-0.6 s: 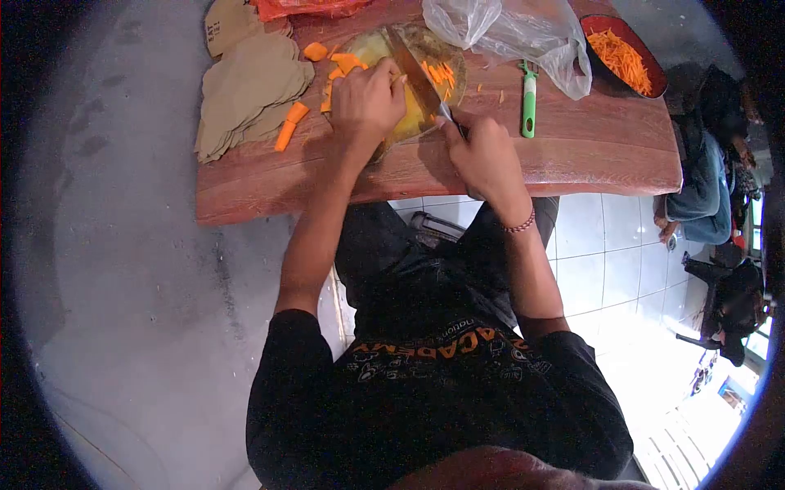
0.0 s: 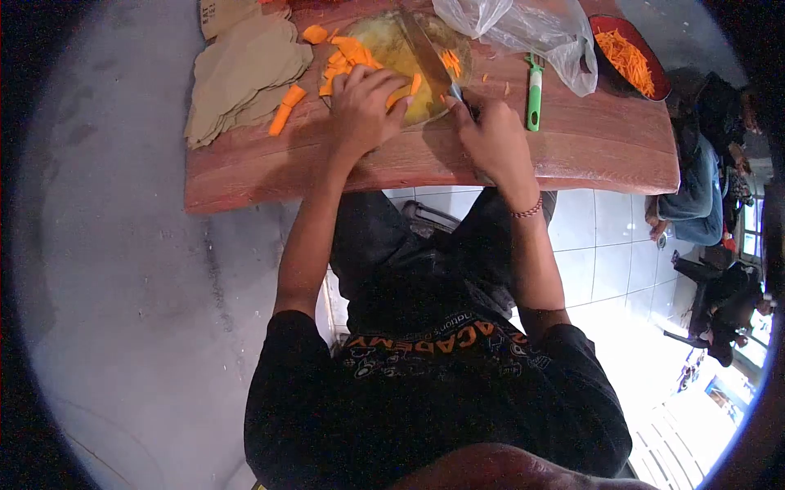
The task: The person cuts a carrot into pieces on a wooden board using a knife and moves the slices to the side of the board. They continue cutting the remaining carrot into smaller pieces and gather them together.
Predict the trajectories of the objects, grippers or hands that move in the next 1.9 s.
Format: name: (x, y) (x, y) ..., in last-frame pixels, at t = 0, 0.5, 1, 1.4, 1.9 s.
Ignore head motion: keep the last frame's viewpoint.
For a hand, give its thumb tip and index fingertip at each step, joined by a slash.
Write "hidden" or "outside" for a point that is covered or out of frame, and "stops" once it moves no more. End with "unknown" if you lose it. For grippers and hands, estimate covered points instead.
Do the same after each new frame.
kitchen knife: (437, 70) (427, 69) (422, 67) (420, 75) (420, 80)
right hand: (451, 101)/(458, 101) (441, 96)/(449, 102) (431, 90)/(443, 95) (432, 98)/(442, 102) (431, 105)/(438, 102)

